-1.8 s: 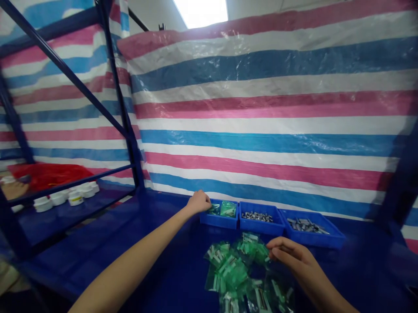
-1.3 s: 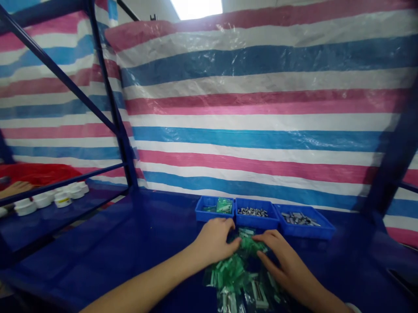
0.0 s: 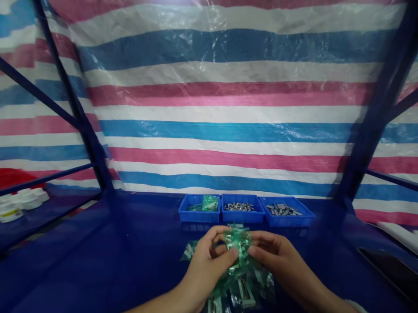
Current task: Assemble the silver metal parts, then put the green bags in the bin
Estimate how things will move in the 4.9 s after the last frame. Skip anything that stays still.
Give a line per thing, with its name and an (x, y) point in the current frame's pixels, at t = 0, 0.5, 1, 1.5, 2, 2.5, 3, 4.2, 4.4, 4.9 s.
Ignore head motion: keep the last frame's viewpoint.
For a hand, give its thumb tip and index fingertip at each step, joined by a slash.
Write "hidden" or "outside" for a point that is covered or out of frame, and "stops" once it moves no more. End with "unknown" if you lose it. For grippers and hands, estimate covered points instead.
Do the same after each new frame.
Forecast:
green parts bag: (238, 247) (243, 261) (190, 194) (195, 203) (195, 204) (195, 206) (194, 207) (194, 207) (194, 207) hidden
green parts bag: (189, 251) (189, 251) (189, 251) (189, 251) (189, 251) (189, 251) (194, 254) (249, 262) (247, 263) (191, 201)
left hand: (241, 249)/(233, 236) (230, 279)/(249, 292) (189, 188)/(187, 186) (198, 202)/(198, 198) (198, 202)/(196, 197) (198, 196)/(196, 191) (196, 251)/(200, 238) (234, 270)/(242, 285) (234, 258)/(236, 265) (193, 193)/(191, 191)
right hand: (246, 250)/(240, 242) (266, 266)/(254, 269) (265, 236)/(258, 230) (259, 242)/(254, 240) (257, 244)/(253, 244) (256, 245)/(252, 247) (249, 258)/(239, 256) (265, 255)/(259, 270) (256, 255)/(253, 257) (250, 248)/(246, 246)

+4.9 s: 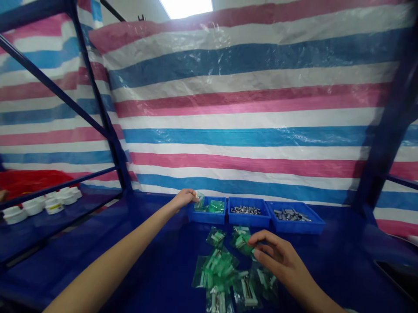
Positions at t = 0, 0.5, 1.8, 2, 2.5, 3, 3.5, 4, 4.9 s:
green parts bag: (216, 237) (216, 237) (216, 237) (216, 237) (216, 237) (218, 235) (244, 245) (241, 261) (201, 207)
left hand: (201, 194)/(200, 193) (203, 205)/(206, 205) (202, 201)/(205, 195) (205, 216)/(213, 216) (222, 205)/(222, 200) (218, 242)/(218, 231) (246, 251)/(233, 241) (233, 266)/(241, 277) (203, 198)/(202, 194)
right hand: (252, 247)/(249, 245) (252, 248)/(249, 248) (251, 254)/(248, 256) (249, 255)/(247, 257) (249, 257)/(247, 258) (249, 258)/(246, 260) (249, 249)/(248, 246) (261, 262)/(254, 272) (259, 237)/(254, 231)

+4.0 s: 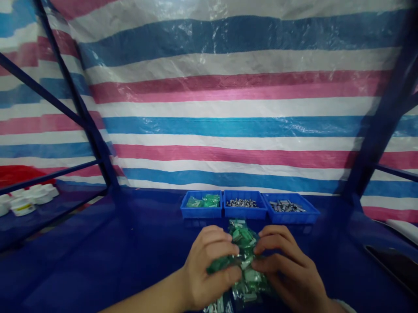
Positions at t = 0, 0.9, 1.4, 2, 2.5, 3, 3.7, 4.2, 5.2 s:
green parts bag: (240, 261) (194, 203) (194, 203) (194, 203) (194, 203) hidden hidden hidden hidden
green parts bag: (240, 230) (240, 230) (243, 233) (246, 241) (256, 258) (196, 183) (198, 207) stops
left hand: (231, 266)/(240, 278) (196, 193)/(195, 189) (234, 230)/(238, 230) (243, 239)/(239, 230) (240, 264)/(249, 273) (191, 189)/(189, 182) (193, 199)/(198, 189) (196, 197)/(194, 193) (238, 233)/(235, 223)
right hand: (261, 259)/(255, 272) (257, 232)/(252, 226) (258, 234)/(250, 226) (246, 250)/(248, 249) (260, 250)/(262, 256) (260, 235)/(257, 228) (255, 237)/(252, 232) (253, 238)/(250, 236) (248, 242)/(249, 234)

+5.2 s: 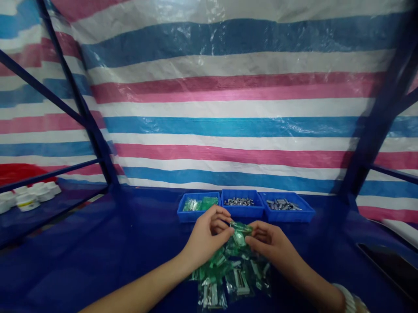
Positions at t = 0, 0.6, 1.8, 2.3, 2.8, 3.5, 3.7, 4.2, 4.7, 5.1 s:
green parts bag: (240, 231) (242, 245) (210, 204) (214, 205) (210, 203) stops
green parts bag: hidden (242, 232) (242, 232) (243, 236) (242, 240) (244, 246) (237, 228) (194, 204) stops
green parts bag: (215, 254) (215, 254) (215, 254) (215, 254) (215, 254) (215, 254) (215, 254) (215, 254) (215, 253) (223, 226)
left hand: (234, 230)/(231, 220) (229, 258)/(233, 273) (206, 202)/(205, 201) (214, 209)/(220, 200) (242, 238)/(237, 230) (234, 261)/(241, 266) (225, 226)/(230, 225) (198, 201)/(195, 200) (216, 259)/(219, 234) (224, 229)/(227, 216)
right hand: (243, 239)/(245, 232) (261, 250)/(254, 262) (255, 228)/(250, 223) (250, 231)/(251, 227) (245, 232)/(243, 227) (262, 246)/(253, 255) (255, 234)/(247, 227) (258, 219)/(251, 219) (249, 232)/(244, 232) (245, 232)/(241, 228)

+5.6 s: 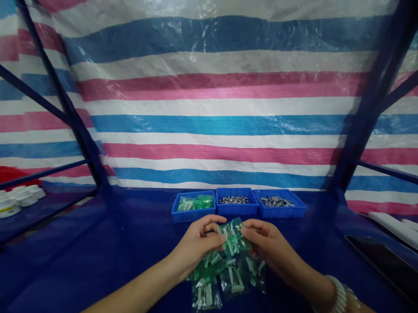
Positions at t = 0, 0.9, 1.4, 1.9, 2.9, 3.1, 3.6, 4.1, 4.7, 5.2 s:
green parts bag: (233, 237) (235, 253) (192, 189) (186, 202) (186, 202) (186, 202) (186, 202) (186, 202) (186, 202) hidden
green parts bag: (210, 258) (210, 258) (210, 258) (210, 258) (210, 258) (211, 256) (230, 236) (235, 245) (229, 225) (187, 193)
left hand: (232, 237)/(228, 224) (223, 272)/(237, 285) (188, 189)/(191, 188) (188, 188)/(187, 185) (204, 231)/(205, 218) (217, 270)/(216, 241) (234, 236)/(231, 218) (223, 253)/(230, 264) (221, 219)/(224, 219) (190, 188)/(188, 189)
right hand: (239, 230)/(238, 236) (254, 245)/(247, 261) (247, 222)/(244, 220) (249, 222)/(246, 222) (242, 237)/(236, 237) (242, 241)/(234, 241) (236, 240)/(238, 234) (251, 244)/(243, 255) (245, 234)/(241, 231) (249, 228)/(243, 226)

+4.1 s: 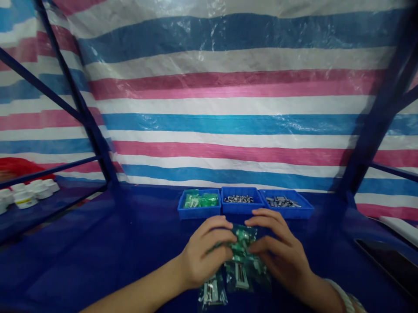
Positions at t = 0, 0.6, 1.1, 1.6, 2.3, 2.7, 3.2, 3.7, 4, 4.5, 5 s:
green parts bag: (242, 243) (235, 222) (192, 191) (191, 193) (190, 197) (190, 197) (190, 197) (190, 197) (190, 197) (190, 197) hidden
green parts bag: hidden (218, 251) (218, 251) (218, 251) (216, 251) (224, 238) (235, 236) (235, 241) (236, 246) (226, 211) (203, 186)
left hand: (228, 250)/(236, 260) (227, 217)/(229, 217) (195, 186)/(193, 186) (196, 188)/(196, 184) (220, 254)/(215, 241) (218, 224)/(222, 217) (233, 228)/(226, 220) (226, 249)/(230, 259) (221, 260)/(228, 273) (217, 208)/(218, 211) (206, 182)/(205, 179)
right hand: (256, 242)/(249, 253) (251, 233)/(246, 230) (254, 227)/(249, 224) (252, 230)/(247, 230) (242, 252)/(233, 249) (243, 243)/(236, 227) (239, 239)/(244, 242) (251, 244)/(249, 251) (261, 258)/(251, 261) (247, 238)/(243, 233) (252, 228)/(248, 227)

